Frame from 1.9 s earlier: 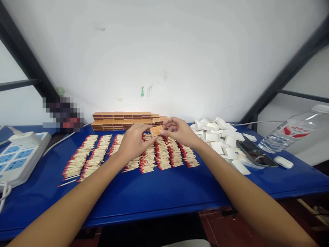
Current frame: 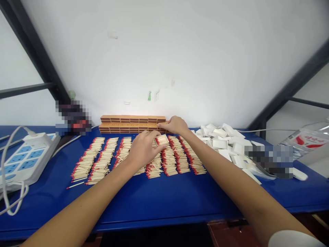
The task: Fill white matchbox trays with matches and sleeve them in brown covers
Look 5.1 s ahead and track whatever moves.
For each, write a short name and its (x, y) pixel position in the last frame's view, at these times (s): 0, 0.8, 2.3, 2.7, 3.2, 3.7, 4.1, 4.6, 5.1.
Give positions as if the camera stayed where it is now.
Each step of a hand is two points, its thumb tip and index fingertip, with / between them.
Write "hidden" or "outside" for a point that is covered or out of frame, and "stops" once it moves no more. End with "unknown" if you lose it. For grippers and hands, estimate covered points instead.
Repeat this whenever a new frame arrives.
white matchbox tray: (162, 140) (183, 191) (181, 189) stops
brown matchbox cover: (163, 125) (183, 131) (167, 136) (171, 138) (173, 125) (170, 122) stops
left hand: (165, 144)/(160, 138) (186, 204)/(183, 188) (165, 142)/(163, 132) (167, 146)/(162, 134) (165, 144)/(159, 136) stops
right hand: (158, 125)/(168, 126) (179, 131)/(186, 133) (169, 135)/(171, 133) (170, 133)/(172, 139) (172, 121)/(171, 122) (169, 120)/(170, 121) (167, 119)/(167, 121) (172, 116)/(174, 118) (170, 122)/(173, 119)

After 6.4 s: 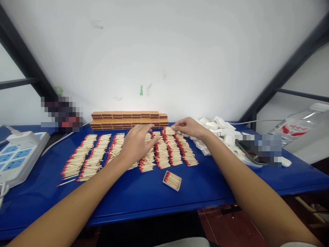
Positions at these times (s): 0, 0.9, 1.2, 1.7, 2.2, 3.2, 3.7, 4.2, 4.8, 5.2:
white matchbox tray: (172, 180) (172, 180) (172, 180) (172, 180) (172, 180) (173, 181) (164, 145) (161, 139) (161, 137) (170, 130)
white matchbox tray: (169, 130) (170, 129) (169, 129) (169, 128) (170, 127) (211, 120) hidden hidden hidden hidden
left hand: (159, 137)/(155, 127) (159, 137)/(156, 130) (159, 137)/(157, 131) (158, 138)/(157, 135) (158, 138)/(158, 137) (167, 191)/(168, 178) (163, 152)/(160, 146) (160, 144)/(159, 136) (160, 143)/(160, 134) (154, 134)/(154, 128)
right hand: (169, 128)/(174, 132) (171, 132)/(174, 131) (171, 131)/(173, 130) (171, 129)/(173, 129) (171, 128)/(174, 128) (215, 118)/(219, 121) (174, 121)/(174, 129) (163, 134)/(166, 141) (164, 133)/(168, 141) (172, 127)/(177, 135)

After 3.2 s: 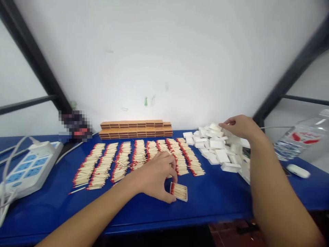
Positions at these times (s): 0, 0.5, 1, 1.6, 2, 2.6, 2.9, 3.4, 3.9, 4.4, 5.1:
white matchbox tray: (179, 191) (169, 153) (166, 147) (166, 146) (175, 138) (185, 139) (185, 137) (185, 137) (184, 137) (183, 137) (189, 136)
left hand: (174, 202)/(174, 187) (168, 160)/(165, 155) (165, 153)/(163, 144) (165, 151)/(165, 142) (158, 143)/(159, 136) (156, 142)/(157, 137) (157, 143)/(157, 137) (157, 144)/(157, 139) (157, 144)/(157, 139) stops
right hand: (219, 125)/(224, 128) (178, 130)/(179, 137) (168, 142)/(171, 150) (168, 141)/(172, 149) (176, 136)/(182, 143) (186, 140)/(189, 142) (186, 139)/(189, 140) (187, 137)/(189, 137) (185, 138)/(189, 138) (186, 137)/(188, 138) (193, 133)/(195, 134)

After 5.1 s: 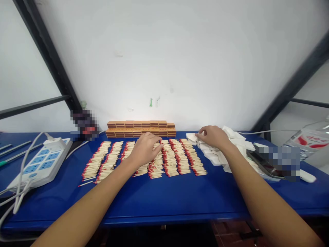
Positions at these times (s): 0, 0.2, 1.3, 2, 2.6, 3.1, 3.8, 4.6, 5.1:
white matchbox tray: (192, 137) (191, 138) (191, 138) (191, 138) (163, 183) (150, 190) stops
left hand: (162, 145)/(162, 141) (162, 145)/(162, 142) (162, 145)/(162, 143) (162, 144)/(162, 142) (150, 194)/(152, 174) (147, 197)/(147, 187) stops
right hand: (196, 134)/(199, 135) (194, 136)/(195, 137) (193, 137)/(193, 139) (194, 141)/(194, 143) (174, 188)/(169, 190) (163, 181)/(161, 181) (161, 177)/(163, 179) stops

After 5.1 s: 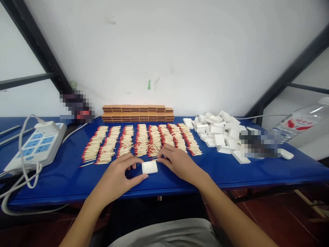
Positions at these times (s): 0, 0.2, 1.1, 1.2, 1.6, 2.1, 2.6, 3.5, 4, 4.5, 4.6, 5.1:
right hand: (159, 159)/(160, 160) (161, 155)/(162, 158) (159, 157)/(158, 158) (159, 157)/(158, 159) (159, 156)/(160, 158) (159, 158)/(159, 160) (158, 156)/(160, 158) (159, 156)/(159, 158) (159, 156)/(159, 158) (161, 154)/(161, 157) (162, 154)/(162, 156) (155, 162)/(156, 166)

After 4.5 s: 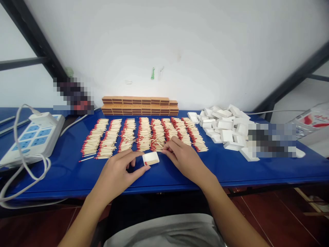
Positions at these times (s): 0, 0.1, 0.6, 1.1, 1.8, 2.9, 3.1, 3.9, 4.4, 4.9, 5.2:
left hand: (147, 166)/(145, 156) (147, 166)/(145, 156) (148, 169)/(147, 158) (147, 171)/(147, 161) stops
right hand: (164, 150)/(165, 152) (165, 149)/(166, 152) (159, 159)/(159, 162) (164, 156)/(164, 159) (156, 165)/(158, 168) (162, 152)/(162, 152) (162, 152)/(163, 153) (158, 158)/(158, 160) (164, 151)/(165, 153) (159, 153)/(160, 154) (159, 152)/(158, 152)

